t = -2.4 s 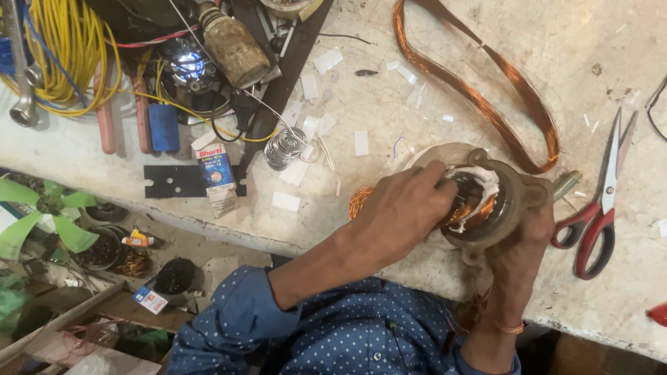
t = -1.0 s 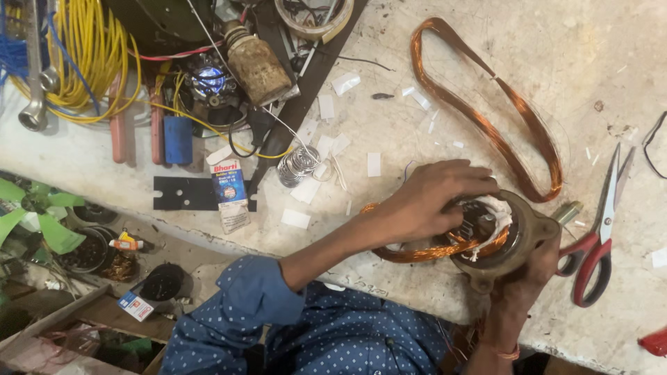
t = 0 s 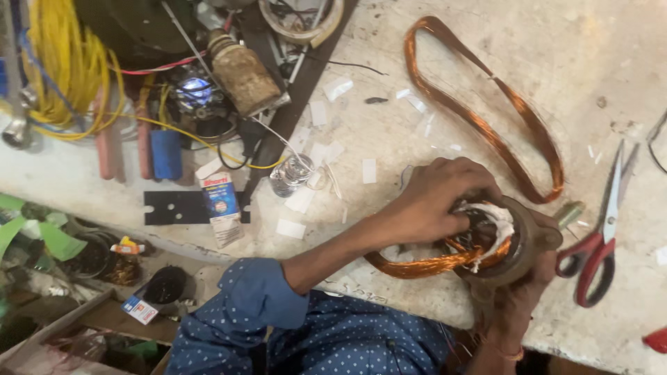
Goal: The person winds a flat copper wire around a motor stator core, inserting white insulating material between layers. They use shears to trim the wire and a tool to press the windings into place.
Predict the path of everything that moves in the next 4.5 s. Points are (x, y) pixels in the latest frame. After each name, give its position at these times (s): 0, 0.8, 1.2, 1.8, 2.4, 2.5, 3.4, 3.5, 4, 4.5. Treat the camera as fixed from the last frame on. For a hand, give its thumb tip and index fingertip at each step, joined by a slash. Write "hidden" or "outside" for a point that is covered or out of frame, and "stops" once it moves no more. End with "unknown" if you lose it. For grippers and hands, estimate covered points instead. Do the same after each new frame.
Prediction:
motor stator with copper windings: (496, 241) (496, 242) (496, 242) (492, 240) (499, 246) (498, 247) (498, 243) (501, 240) (494, 231) (475, 228)
left hand: (467, 227)/(495, 200) (486, 234)/(490, 206) (468, 228)/(491, 203) (461, 223)/(490, 201) (459, 224)/(487, 203) (460, 227)/(487, 206) (461, 231)/(487, 199) (463, 226)/(488, 194) (453, 210)/(470, 149) (316, 149)/(329, 137)
right hand: (551, 233)/(525, 209) (480, 245)/(504, 194) (491, 259)/(516, 206) (495, 247)/(504, 223) (548, 246)/(525, 223) (548, 248)/(523, 225) (527, 241)/(522, 220) (503, 253)/(524, 220) (494, 252)/(514, 226) (501, 265)/(533, 234)

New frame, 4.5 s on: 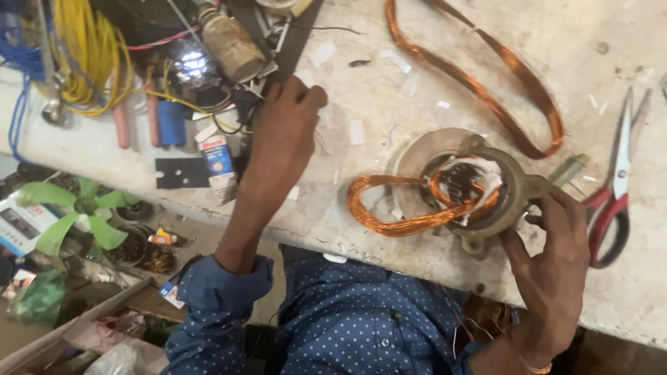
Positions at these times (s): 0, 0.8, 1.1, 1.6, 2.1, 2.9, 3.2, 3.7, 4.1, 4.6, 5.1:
small white insulation paper piece: hidden (441, 211) (462, 224) (467, 231) (448, 212) (345, 125) stops
small white insulation paper piece: (307, 117) (307, 117) (307, 117) (307, 117) (307, 117) hidden hidden (327, 121) (465, 217) (462, 228) (455, 235)
left hand: (309, 118)/(320, 105) (431, 197)/(443, 194) (458, 240)/(471, 235) (453, 240)/(473, 221) (445, 215)/(450, 196) (307, 114)/(300, 95) (297, 113)/(288, 100) (329, 118)/(325, 90) (460, 239)/(472, 221) (461, 262)/(465, 243) (452, 246)/(463, 239)
right hand: (502, 226)/(532, 190) (492, 232)/(494, 207) (459, 244)/(481, 212) (464, 230)/(488, 215) (457, 229)/(484, 207) (486, 221)/(501, 208) (486, 222)/(502, 207) (485, 214)/(497, 204) (465, 215)/(473, 197) (469, 240)/(484, 224) (467, 244)/(479, 228)

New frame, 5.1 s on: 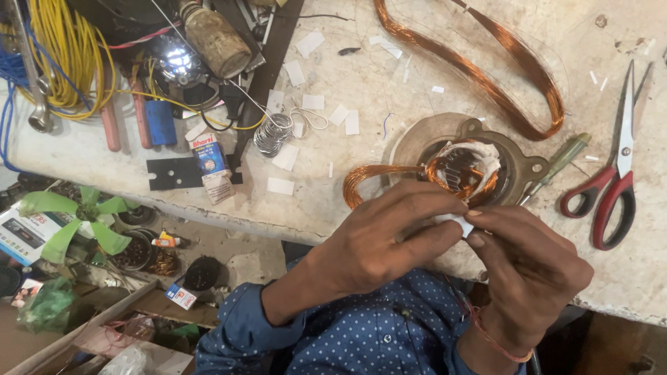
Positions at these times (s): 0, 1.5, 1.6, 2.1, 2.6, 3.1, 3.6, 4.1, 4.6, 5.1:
red-handled scissors: (623, 168) (623, 168) (623, 168) (623, 168) (623, 168) (623, 168) (623, 168) (619, 172) (630, 190) (434, 262)
small white insulation paper piece: (456, 223) hidden hidden (449, 217) (465, 220) (459, 231) (418, 169) (428, 166) (432, 173) (408, 174)
left hand: (454, 234)/(465, 226) (481, 245)/(469, 229) (478, 246)/(466, 229) (444, 217)/(444, 203) (457, 229)/(458, 213) (451, 230)/(458, 219) (407, 161)/(415, 149) (428, 174)/(434, 157) (438, 176)/(440, 158) (412, 175)/(413, 156)
right hand: (470, 231)/(482, 214) (482, 229)/(485, 222) (477, 235)/(483, 229) (579, 211)/(574, 206) (475, 218)/(480, 214) (476, 231)/(479, 223) (488, 240)/(485, 243) (580, 200)/(609, 184) (609, 214)/(649, 190) (428, 284)/(401, 270)

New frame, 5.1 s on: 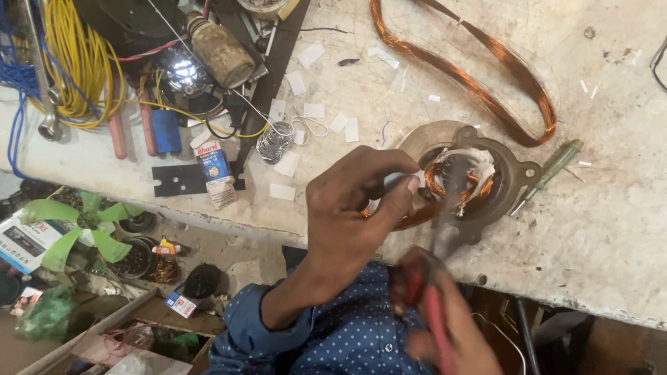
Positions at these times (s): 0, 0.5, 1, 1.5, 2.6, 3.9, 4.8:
red-handled scissors: (434, 266) (394, 234) (413, 247) (638, 213) (575, 184) stops
small white insulation paper piece: (406, 179) (382, 174) (380, 173) (405, 183) (469, 207) hidden hidden
left hand: (411, 181)/(411, 162) (387, 176)/(386, 159) (380, 176)/(380, 162) (403, 193)/(410, 173) (470, 216)/(484, 187) (441, 174)/(430, 178) (446, 180)/(437, 175)
right hand: (428, 287)/(401, 274) (366, 306)/(379, 262) (385, 295)/(397, 250) (612, 218)/(637, 212) (473, 204)/(494, 198) (484, 186)/(495, 168) (482, 183)/(494, 167)

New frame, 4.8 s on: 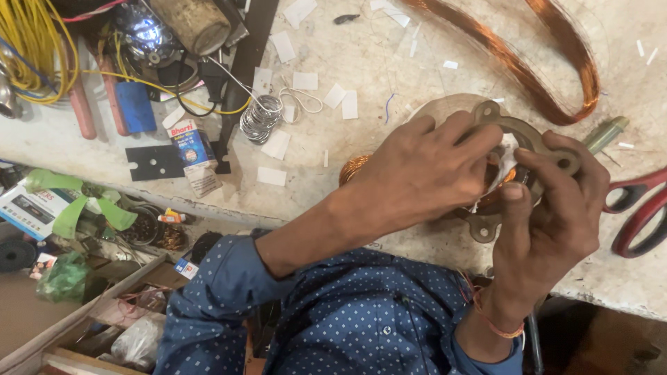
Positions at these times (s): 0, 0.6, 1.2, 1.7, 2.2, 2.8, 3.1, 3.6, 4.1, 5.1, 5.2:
left hand: (461, 161)/(450, 155) (447, 171)/(446, 164) (456, 151)/(457, 141) (466, 174)/(455, 164) (442, 164)/(457, 111) (461, 160)/(472, 124) (453, 160)/(467, 137) (461, 140)/(468, 120) (462, 150)/(477, 116) (475, 143)/(481, 120) (466, 145)/(475, 112)

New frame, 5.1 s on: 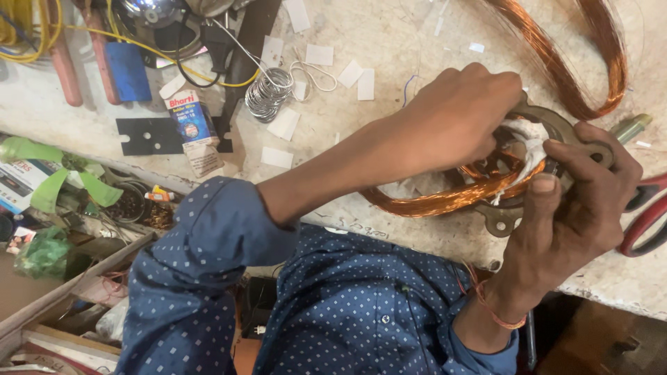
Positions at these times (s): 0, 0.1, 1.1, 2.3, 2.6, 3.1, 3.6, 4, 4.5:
motor stator with copper windings: (515, 161) (515, 161) (531, 185) (539, 178) (535, 173) (536, 171) (538, 169) (533, 170) (465, 171)
left hand: (489, 134)/(499, 110) (479, 135)/(492, 101) (493, 172)/(503, 138) (485, 159)/(507, 130) (471, 142)/(503, 124) (480, 136)/(509, 125) (474, 131)/(498, 127) (482, 137)/(495, 128) (428, 136)/(468, 128)
right hand: (543, 166)/(547, 149) (542, 168)/(550, 145) (555, 208)/(568, 166) (544, 185)/(567, 152) (538, 185)/(571, 160) (539, 176)/(579, 154) (528, 177)/(577, 149) (539, 179)/(582, 151) (506, 193)/(530, 143)

